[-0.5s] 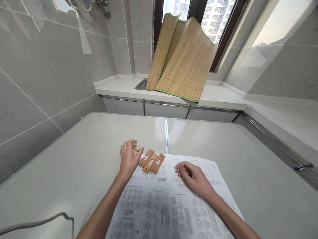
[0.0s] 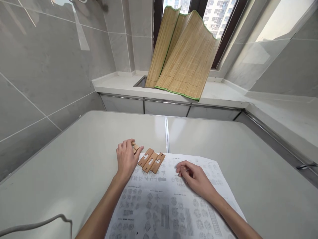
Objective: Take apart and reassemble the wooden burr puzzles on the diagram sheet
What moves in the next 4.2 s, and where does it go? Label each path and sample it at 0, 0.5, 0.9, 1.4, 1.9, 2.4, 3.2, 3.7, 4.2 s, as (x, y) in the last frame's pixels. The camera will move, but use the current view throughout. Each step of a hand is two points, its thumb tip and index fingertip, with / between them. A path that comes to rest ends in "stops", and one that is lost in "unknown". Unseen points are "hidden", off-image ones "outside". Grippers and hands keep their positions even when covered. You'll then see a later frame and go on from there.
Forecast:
light wooden notched burr piece: hidden hidden hidden (169, 182) (172, 179) (171, 177) (177, 191) (181, 171) (181, 170)
light wooden notched burr piece: hidden (173, 177) (178, 189) (177, 184) (177, 184) (177, 181) (172, 181) stops
light wooden notched burr piece: (135, 147) (179, 176) (184, 188) (183, 187) (185, 185) (187, 174) (184, 165) (183, 160) (183, 158)
left hand: (141, 147)/(136, 142) (188, 191)/(182, 165) (195, 208)/(188, 176) (179, 203)/(172, 174) (183, 200)/(176, 173) (183, 196)/(174, 172) (185, 191)/(178, 169) (183, 193)/(174, 165) (179, 171)/(181, 183)
right hand: (180, 168)/(177, 172) (182, 163)/(179, 166) (186, 161)/(184, 163) (183, 171)/(182, 173) (183, 180)/(179, 176) (187, 167)/(182, 166) (181, 189)/(179, 184) (186, 170)/(183, 168) (187, 168)/(185, 166)

